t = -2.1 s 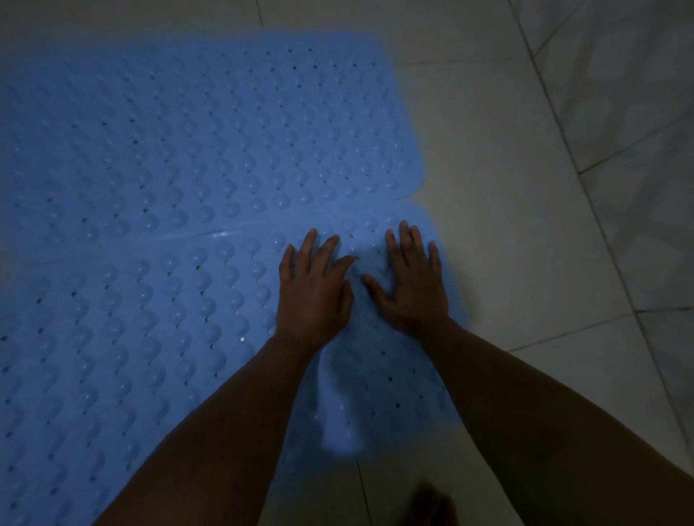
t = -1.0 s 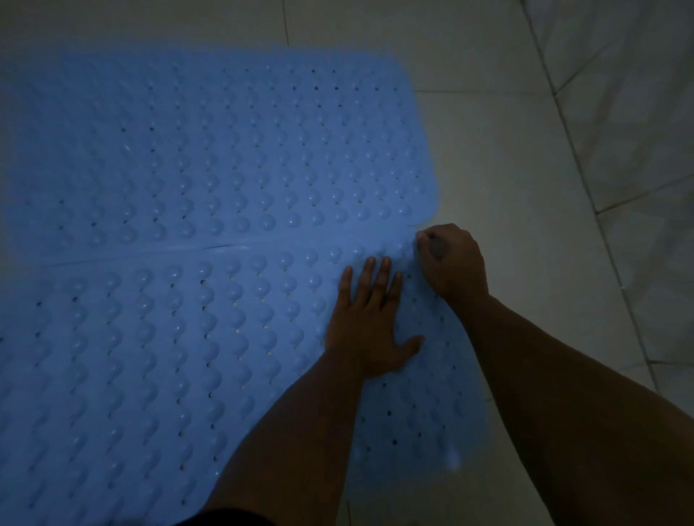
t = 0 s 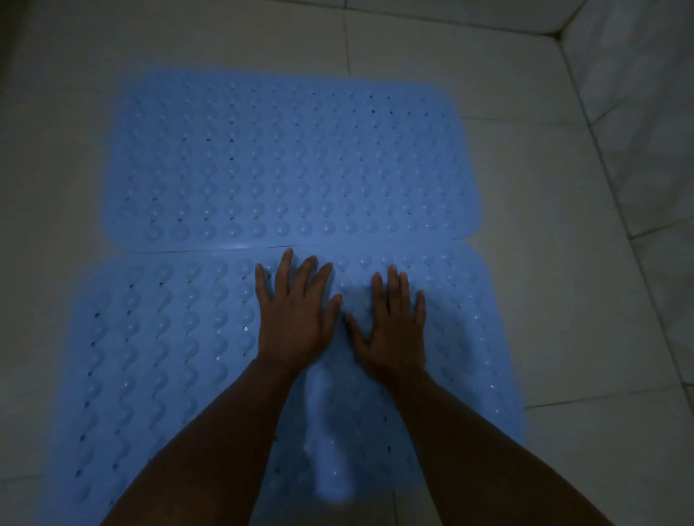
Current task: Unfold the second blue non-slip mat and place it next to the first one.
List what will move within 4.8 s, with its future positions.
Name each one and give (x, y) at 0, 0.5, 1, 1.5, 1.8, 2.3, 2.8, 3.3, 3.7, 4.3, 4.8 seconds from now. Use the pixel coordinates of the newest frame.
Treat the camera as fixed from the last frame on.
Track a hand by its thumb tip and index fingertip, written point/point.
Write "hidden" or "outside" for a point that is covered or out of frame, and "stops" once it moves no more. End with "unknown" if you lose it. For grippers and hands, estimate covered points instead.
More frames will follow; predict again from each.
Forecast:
left hand: (333, 296)/(320, 268) (357, 309)/(344, 276) (399, 338)/(380, 286) (364, 313)/(361, 286) (263, 317)/(263, 292) (249, 326)/(252, 298) (262, 328)/(257, 291) (319, 338)/(292, 286) (333, 354)/(300, 288) (172, 322)/(167, 286) (169, 313)/(166, 282)
right hand: (352, 315)/(381, 276) (383, 269)/(385, 269) (402, 247)/(400, 247) (379, 254)/(379, 258) (285, 323)/(302, 289) (270, 330)/(300, 285) (291, 266)/(297, 270) (320, 246)/(318, 246) (321, 246)/(319, 249) (192, 362)/(223, 306) (189, 360)/(222, 303)

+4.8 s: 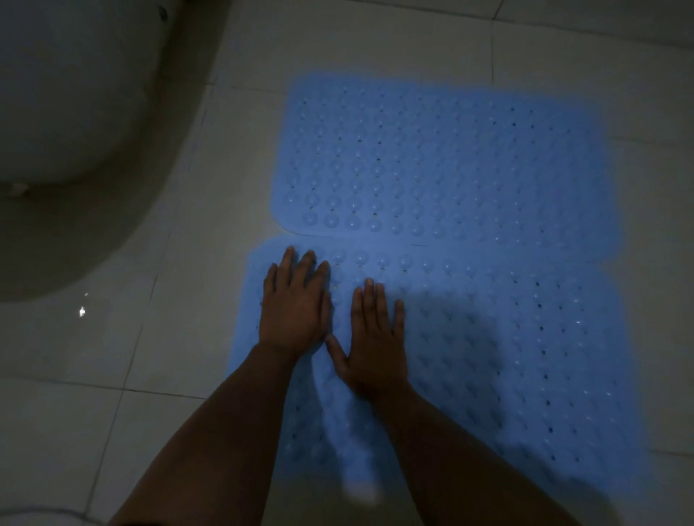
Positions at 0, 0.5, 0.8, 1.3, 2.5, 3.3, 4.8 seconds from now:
left hand: (325, 291)/(320, 264) (332, 305)/(326, 276) (369, 317)/(351, 271) (377, 321)/(353, 272) (253, 293)/(253, 269) (310, 326)/(287, 281) (306, 350)/(290, 307)
right hand: (332, 333)/(362, 290) (352, 289)/(361, 277) (376, 265)/(377, 259) (364, 253)/(359, 244) (267, 329)/(297, 277) (321, 265)/(317, 253) (356, 276)/(356, 278)

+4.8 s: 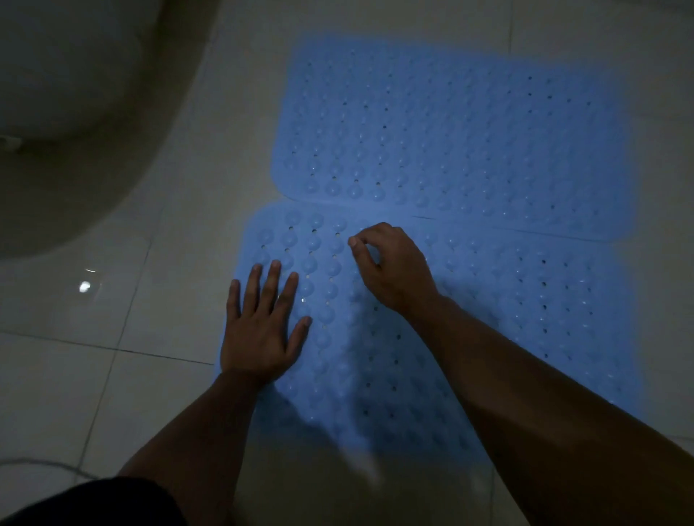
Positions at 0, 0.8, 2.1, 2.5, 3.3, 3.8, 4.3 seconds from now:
left hand: (303, 318)/(289, 274) (295, 287)/(295, 267) (439, 342)/(423, 292) (446, 346)/(423, 290) (418, 301)/(418, 273) (430, 307)/(425, 276) (537, 359)/(526, 315)
right hand: (357, 242)/(357, 246) (315, 326)/(344, 287) (465, 261)/(458, 256) (462, 266)/(454, 263) (419, 341)/(441, 302) (445, 330)/(445, 302) (575, 283)/(563, 278)

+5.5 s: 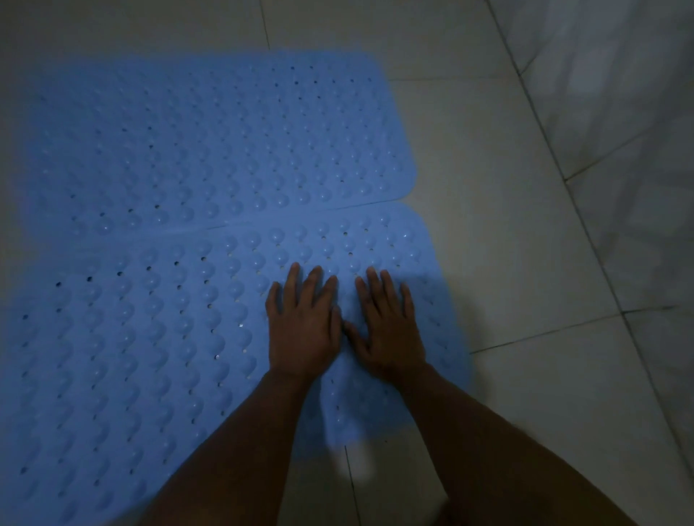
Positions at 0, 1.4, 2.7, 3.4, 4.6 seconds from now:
left hand: (332, 307)/(326, 280) (437, 308)/(421, 270) (378, 343)/(384, 317) (429, 375)/(407, 325) (272, 359)/(269, 325)
right hand: (349, 321)/(364, 280) (445, 223)/(436, 223) (393, 334)/(412, 294) (413, 266)/(411, 267) (285, 396)/(309, 337)

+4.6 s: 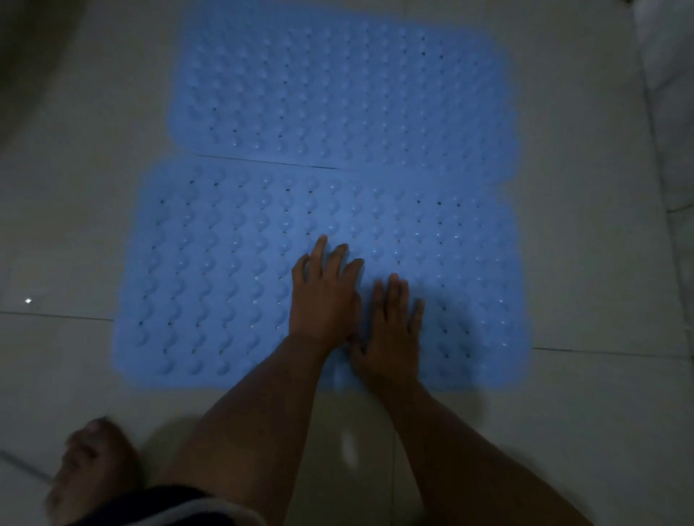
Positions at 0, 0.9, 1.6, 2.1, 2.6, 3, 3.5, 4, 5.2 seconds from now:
left hand: (350, 293)/(353, 263) (341, 290)/(339, 257) (377, 325)/(361, 275) (355, 290)/(349, 269) (247, 279)/(241, 251) (231, 285)/(224, 254) (242, 287)/(236, 255) (294, 317)/(275, 266) (156, 273)/(147, 246)
right hand: (350, 330)/(382, 286) (372, 281)/(381, 273) (386, 234)/(394, 234) (363, 232)/(368, 233) (250, 329)/(275, 281) (249, 322)/(277, 278) (273, 254)/(281, 255) (302, 205)/(301, 206) (176, 330)/(208, 279)

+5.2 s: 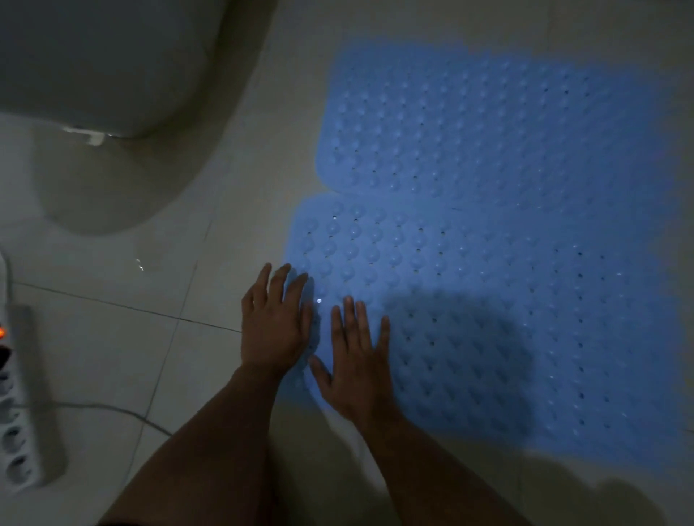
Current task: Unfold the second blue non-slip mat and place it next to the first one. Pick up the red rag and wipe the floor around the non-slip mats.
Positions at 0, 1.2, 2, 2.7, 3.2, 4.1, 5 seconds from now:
left hand: (306, 303)/(298, 277) (346, 340)/(323, 293) (348, 302)/(333, 288) (411, 250)/(397, 223) (531, 217)/(477, 176) unknown
right hand: (315, 354)/(342, 310) (374, 267)/(372, 267) (398, 292)/(402, 282) (440, 246)/(450, 238) (676, 204)/(652, 206) unknown

